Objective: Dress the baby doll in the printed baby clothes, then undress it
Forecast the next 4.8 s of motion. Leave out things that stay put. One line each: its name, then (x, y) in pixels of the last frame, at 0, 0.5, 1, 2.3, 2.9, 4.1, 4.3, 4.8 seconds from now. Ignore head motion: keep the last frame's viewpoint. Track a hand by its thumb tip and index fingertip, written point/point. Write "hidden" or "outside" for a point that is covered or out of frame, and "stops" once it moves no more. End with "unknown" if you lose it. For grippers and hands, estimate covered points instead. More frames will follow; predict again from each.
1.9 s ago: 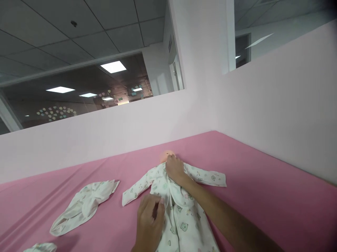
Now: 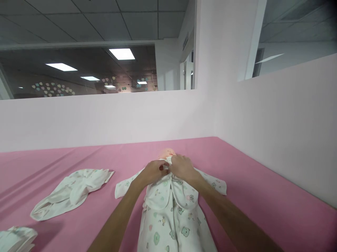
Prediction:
green-printed baby shirt: (171, 186) (170, 185) (170, 186) (168, 184) (169, 183) (147, 187) (145, 191) (141, 196)
left hand: (169, 171)/(167, 173) (165, 163)/(164, 168) (164, 163)/(162, 168) (170, 178)/(165, 180) (163, 167)/(157, 171) (141, 176)/(140, 175) (134, 183)/(136, 179) (124, 189)/(124, 189)
right hand: (173, 166)/(173, 169) (172, 160)/(176, 159) (170, 160)/(171, 161) (177, 170)/(177, 171) (174, 169)/(178, 168) (148, 183)/(145, 176) (149, 185)/(145, 175) (156, 170)/(151, 161)

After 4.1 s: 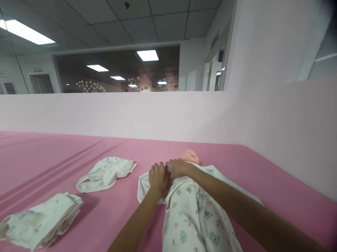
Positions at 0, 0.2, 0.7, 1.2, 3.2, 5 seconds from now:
baby doll with white cloth body: (190, 185) (189, 189) (195, 185) (191, 186) (204, 184) (194, 180)
green-printed baby shirt: (171, 182) (168, 186) (165, 190) (165, 192) (232, 191) (239, 203)
left hand: (165, 171)/(164, 169) (158, 176)/(159, 173) (149, 180)/(149, 180) (149, 167)/(153, 166) (223, 178)/(225, 178) (240, 193)/(241, 187)
right hand: (172, 179)/(169, 172) (173, 181)/(168, 170) (182, 168)/(176, 158) (174, 174)/(171, 165) (235, 178)/(243, 181) (253, 189)/(251, 191)

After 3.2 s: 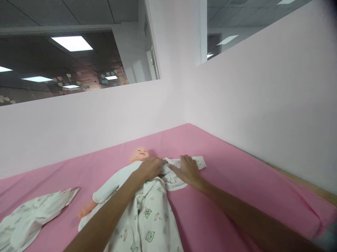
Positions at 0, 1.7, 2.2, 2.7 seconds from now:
baby doll with white cloth body: (140, 188) (134, 187) (131, 187) (131, 188)
green-printed baby shirt: (171, 176) (180, 182) hidden hidden
left hand: (161, 170)/(165, 168) (176, 176)/(178, 169) (172, 175)/(175, 166) (172, 169)/(172, 161)
right hand: (172, 164)/(180, 162) (187, 166)/(186, 168) unknown

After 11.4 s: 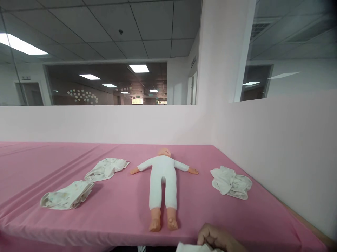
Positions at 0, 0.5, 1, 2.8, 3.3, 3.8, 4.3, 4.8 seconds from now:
green-printed baby pants: hidden hidden outside (186, 176) (190, 169) (190, 181) (206, 177) (196, 175)

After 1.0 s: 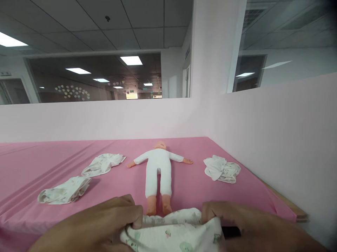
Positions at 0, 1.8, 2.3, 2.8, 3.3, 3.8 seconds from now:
green-printed baby pants: (173, 231) (175, 165) (180, 158) (179, 169) (194, 165) (184, 163)
left hand: outside/(123, 240) (156, 128)/(150, 132) (154, 118)/(149, 125) (186, 117)/(180, 126) (194, 165)/(170, 139) (172, 139)/(170, 141)
right hand: (221, 251)/(209, 232) (199, 134)/(207, 137) (199, 117)/(210, 120) (178, 128)/(181, 124) (188, 114)/(187, 110) (188, 115)/(187, 111)

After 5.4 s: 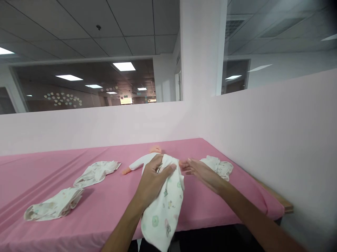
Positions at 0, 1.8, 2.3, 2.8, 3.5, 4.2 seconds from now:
green-printed baby pants: (164, 200) (213, 175) stops
white baby shirt with faint print: (97, 173) (97, 175) (106, 172) (127, 163) (144, 187) (139, 168)
left hand: (174, 165)/(172, 171) (103, 178)/(97, 176) (102, 167)/(102, 166) (119, 144)/(119, 144) (151, 174)/(148, 165) (128, 151)/(132, 148)

